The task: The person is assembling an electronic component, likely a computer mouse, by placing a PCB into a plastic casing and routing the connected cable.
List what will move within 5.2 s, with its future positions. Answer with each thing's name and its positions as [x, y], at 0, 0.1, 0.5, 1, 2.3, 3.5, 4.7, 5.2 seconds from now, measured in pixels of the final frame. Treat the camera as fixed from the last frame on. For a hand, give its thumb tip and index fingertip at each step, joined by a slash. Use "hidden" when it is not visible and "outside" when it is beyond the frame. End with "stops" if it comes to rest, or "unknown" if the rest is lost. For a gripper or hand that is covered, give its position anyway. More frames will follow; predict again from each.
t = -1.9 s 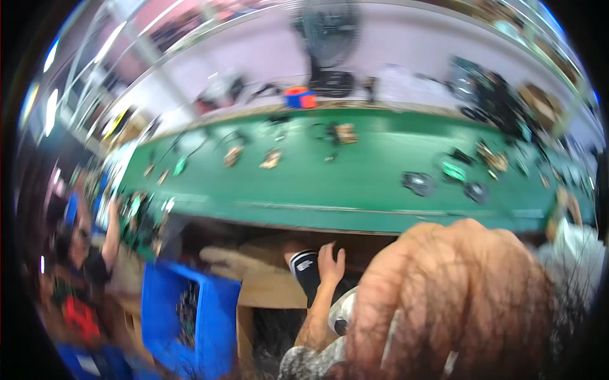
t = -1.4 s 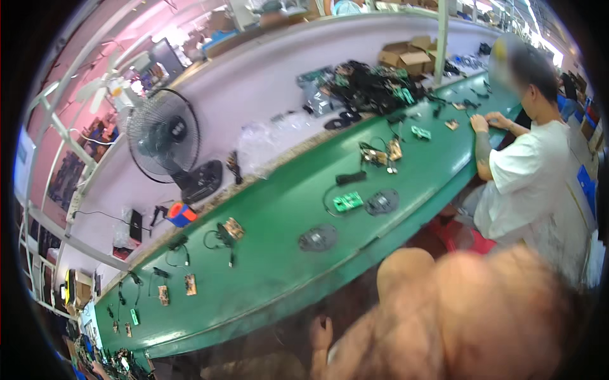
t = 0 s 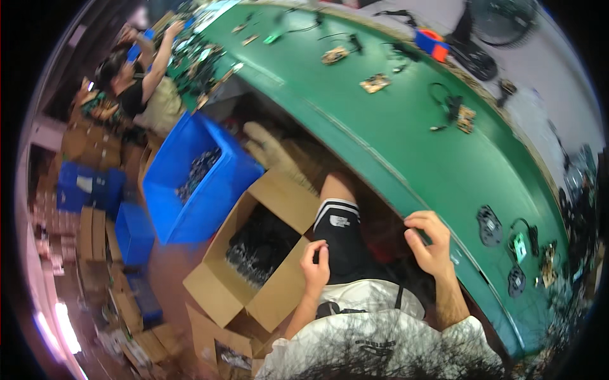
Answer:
stack of black mouse bases: hidden hidden hidden hidden hidden [271, 244] [260, 85] [293, 64]
left hand: [323, 247]/[323, 242] [296, 244]/[296, 241] [291, 236]/[294, 250] [294, 231]/[287, 251] [283, 221]/[283, 245] [284, 234]/[265, 234] [254, 88]/[248, 81] [283, 57]/[266, 53]
right hand: [408, 231]/[409, 223] [404, 220]/[406, 211] [423, 210]/[428, 201] [436, 221]/[445, 216] [428, 213]/[435, 209] [407, 207]/[413, 198] [391, 190]/[395, 189] [389, 188]/[391, 186]

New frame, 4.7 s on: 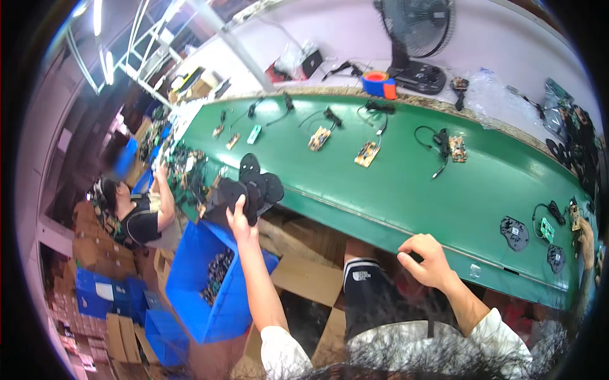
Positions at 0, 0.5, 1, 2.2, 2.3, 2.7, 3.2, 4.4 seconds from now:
stack of black mouse bases: [247, 191] [270, 157] [275, 156] [292, 149] stops
black plastic mouse base: [515, 233] [515, 233] [515, 233] [515, 233] [515, 233] [515, 233] [523, 253] [553, 272]
black plastic mouse base: hidden hidden hidden [461, 197] [479, 202] [479, 244] [480, 244] [476, 235]
left hand: [242, 196]/[235, 190] [259, 153]/[242, 152] [262, 154]/[255, 155] [450, 214]/[451, 196] [460, 229]/[463, 204] [456, 254]/[479, 225] [454, 249]/[473, 227] [456, 249]/[466, 235]
right hand: [400, 256]/[403, 253] [397, 255]/[399, 252] [394, 257]/[397, 253] [459, 199]/[457, 188] [480, 201]/[478, 191] [493, 240]/[508, 224] [513, 262]/[524, 241] [522, 116]/[520, 109]

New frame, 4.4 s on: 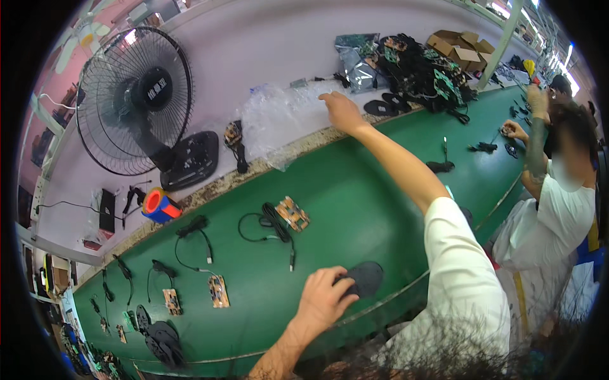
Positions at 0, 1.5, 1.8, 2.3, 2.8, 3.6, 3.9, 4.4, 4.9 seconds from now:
black plastic mouse base: [362, 279] [357, 277] [388, 260] [392, 264] stops
black plastic mouse base: hidden hidden hidden [166, 330] [296, 303] [321, 298] [326, 296] [325, 294] [333, 290]
left hand: [354, 298]/[353, 282] [347, 289]/[348, 261] [189, 308]/[171, 307] [155, 333]/[148, 327] [270, 299]/[261, 280] [334, 303]/[321, 283] [335, 299]/[322, 278] [341, 292]/[327, 273] [234, 301]/[209, 294]
right hand: [328, 104]/[321, 99] [372, 264]/[374, 261] [396, 250]/[397, 248] [343, 187]/[346, 184] [296, 127]/[290, 121] [334, 302]/[339, 297] [337, 291]/[334, 289] [339, 283]/[340, 281] [343, 280]/[346, 274]

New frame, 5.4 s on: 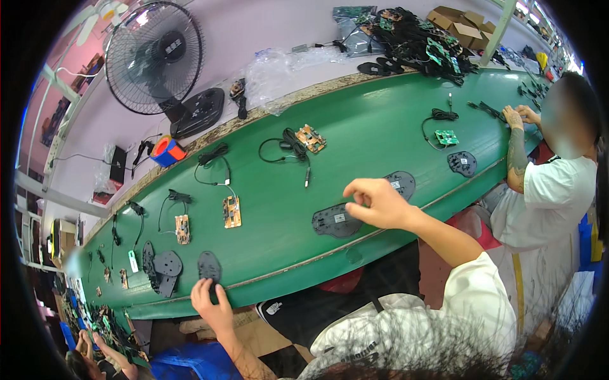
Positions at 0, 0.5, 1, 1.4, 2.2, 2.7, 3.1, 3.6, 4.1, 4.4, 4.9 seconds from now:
black plastic mouse base: [209, 271] [271, 239] [259, 253] [258, 259] [251, 259] [251, 259] [251, 259] hidden hidden hidden hidden
left hand: [216, 287]/[208, 281] [290, 247]/[280, 233] [275, 267]/[263, 243] [270, 267]/[258, 247] [266, 223]/[260, 217] [154, 360]/[176, 352] [157, 364]/[173, 357] [157, 367]/[166, 360] [168, 373]/[159, 364] [178, 366]/[174, 359] [195, 353]/[199, 350]
right hand: [349, 208]/[350, 199] [329, 130]/[332, 131] [310, 73]/[311, 67] [307, 72]/[309, 69] [291, 242]/[288, 239] [312, 272]/[304, 268] [317, 273]/[313, 270] [282, 239]/[280, 237] [294, 246]/[294, 241] [301, 249]/[295, 232] [292, 257]/[282, 230]

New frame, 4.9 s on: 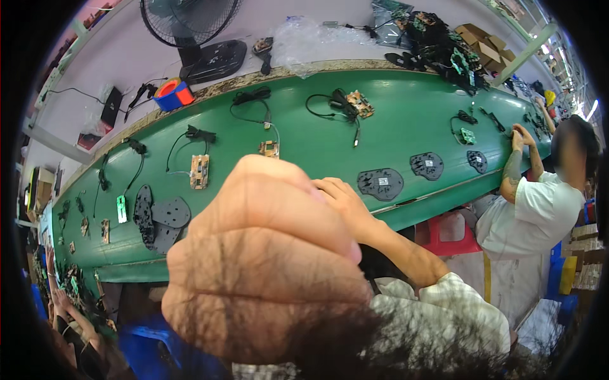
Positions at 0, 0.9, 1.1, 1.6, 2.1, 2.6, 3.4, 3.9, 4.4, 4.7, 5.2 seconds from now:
black plastic mouse base: hidden [308, 202] [311, 201] [335, 201] stops
orange circuit board with cable: [360, 104] [348, 107] [346, 105] [343, 87] [326, 136] [300, 117] [330, 161] [346, 172] [322, 183] stops
left hand: [367, 304]/[324, 312] [308, 228]/[308, 174] [308, 221]/[313, 177] [333, 153]/[306, 104] [273, 180]/[271, 185] [223, 166]/[223, 158] [295, 182]/[292, 181] [300, 183]/[297, 182] [288, 210]/[286, 218] [295, 208]/[288, 215] [296, 210]/[281, 212]
right hand: [311, 222]/[306, 191] [349, 106]/[356, 86] [345, 115]/[347, 91] [336, 110]/[333, 76] [323, 170]/[315, 118] [287, 140]/[295, 99] [333, 163]/[321, 147] [350, 188]/[344, 163] [322, 176]/[312, 185] [323, 182]/[315, 187] [319, 186]/[313, 188]

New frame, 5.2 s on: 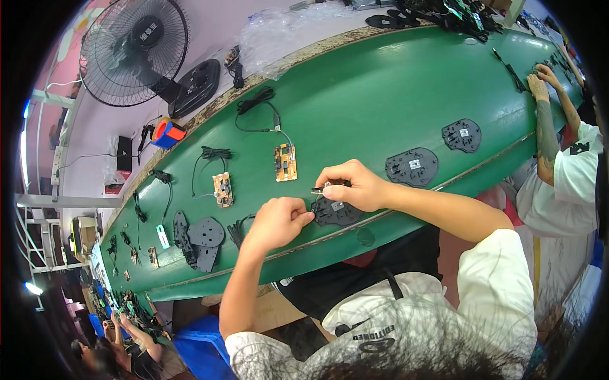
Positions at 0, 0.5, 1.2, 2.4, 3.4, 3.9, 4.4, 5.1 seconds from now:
orange circuit board with cable: [328, 189] [327, 189] [328, 185] [328, 181] [318, 181] [341, 197] [336, 208] [337, 208]
left hand: [310, 213]/[296, 217] [309, 222]/[308, 214] [312, 217]/[309, 218] [316, 214]/[320, 206] [318, 215]/[324, 202] [321, 216]/[327, 196] stops
right hand: [322, 191]/[320, 191] [321, 194]/[319, 190] [319, 193]/[320, 187] [309, 182]/[331, 175] [301, 184]/[321, 174] [345, 209]/[335, 188] [347, 220]/[338, 201] [348, 218]/[340, 200]

